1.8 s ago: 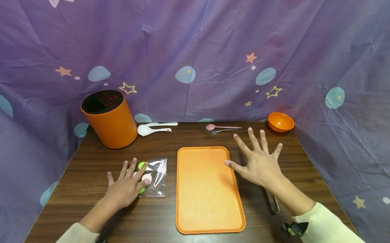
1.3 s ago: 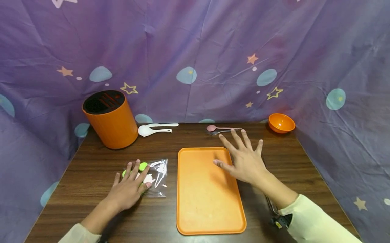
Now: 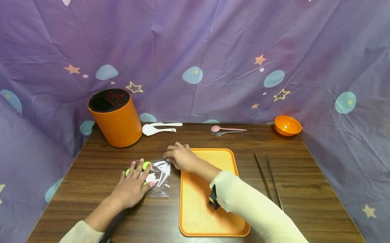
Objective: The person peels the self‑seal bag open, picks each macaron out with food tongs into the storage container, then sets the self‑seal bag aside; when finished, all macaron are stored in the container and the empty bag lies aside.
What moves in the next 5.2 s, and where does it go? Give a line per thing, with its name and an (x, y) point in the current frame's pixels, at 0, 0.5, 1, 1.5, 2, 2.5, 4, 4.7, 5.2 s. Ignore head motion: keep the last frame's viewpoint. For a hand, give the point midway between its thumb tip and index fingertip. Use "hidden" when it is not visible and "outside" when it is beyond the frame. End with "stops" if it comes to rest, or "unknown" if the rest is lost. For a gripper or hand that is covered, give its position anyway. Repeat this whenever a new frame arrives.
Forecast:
right hand: (171, 158) (172, 161) (174, 159) (180, 160) (174, 164) (179, 165) (174, 175) (171, 175) (177, 177)

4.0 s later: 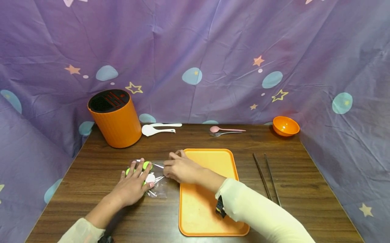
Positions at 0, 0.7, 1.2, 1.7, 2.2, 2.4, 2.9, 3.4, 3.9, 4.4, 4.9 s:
right hand: (173, 175) (171, 175) (177, 177) (171, 181) (178, 182) (179, 182) (173, 189) (182, 190) (176, 188) (181, 185) (183, 183)

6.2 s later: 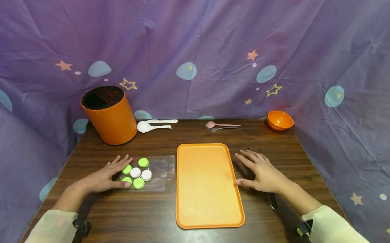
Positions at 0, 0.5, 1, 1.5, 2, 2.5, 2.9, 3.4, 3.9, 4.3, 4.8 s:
long metal food tongs: (270, 196) (266, 180) (267, 173) (254, 161) (213, 166) (190, 173) (178, 172) (173, 174) (180, 169) (193, 165) (215, 160)
white macaron: (146, 175) (146, 175) (146, 175) (146, 175) (146, 175) (146, 175) (146, 175) (146, 175) (153, 171) (165, 164) (185, 155)
right hand: (240, 166) (265, 175) (270, 173) (260, 162) (225, 165) (202, 171) (191, 171) (187, 173) (192, 168) (204, 164) (222, 160)

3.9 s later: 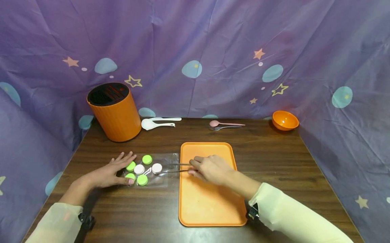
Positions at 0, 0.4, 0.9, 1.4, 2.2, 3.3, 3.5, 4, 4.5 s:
long metal food tongs: (188, 168) (201, 163) (219, 158) (219, 158) (217, 156) (180, 164) (178, 164) (179, 163) (186, 163)
white macaron: (157, 168) (169, 162) (188, 153) stops
green macaron: (147, 159) (147, 159) (147, 159) (147, 159) (147, 159) (147, 159) (147, 159) (149, 160) (155, 161)
right hand: (196, 167) (208, 163) (226, 159) (226, 159) (222, 157) (187, 164) (186, 164) (187, 165) (194, 165)

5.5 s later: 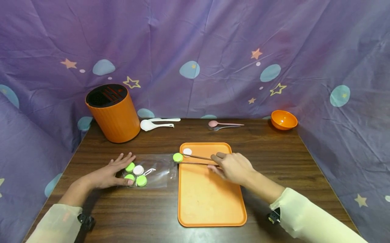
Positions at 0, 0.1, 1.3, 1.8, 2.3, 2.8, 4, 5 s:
long metal food tongs: (210, 162) (212, 161) (227, 161) (227, 161) (227, 158) (211, 165) (175, 178) (183, 172)
green macaron: (178, 157) (180, 156) (197, 152) stops
green macaron: (141, 181) (141, 181) (141, 181) (141, 181) (141, 181) (141, 181) (141, 181) (152, 173)
right hand: (216, 163) (218, 162) (231, 162) (231, 162) (231, 160) (217, 166) (185, 179) (194, 174)

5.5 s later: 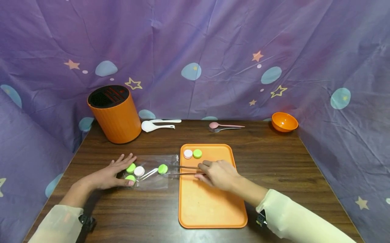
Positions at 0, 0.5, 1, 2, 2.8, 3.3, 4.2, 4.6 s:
long metal food tongs: (194, 171) (205, 169) (216, 164) (238, 163) (237, 164) (237, 165) (210, 168) (190, 172)
green macaron: (163, 169) (172, 164) (183, 157) (206, 151) stops
right hand: (204, 172) (213, 169) (223, 165) (243, 164) (243, 166) (243, 166) (216, 170) (199, 174)

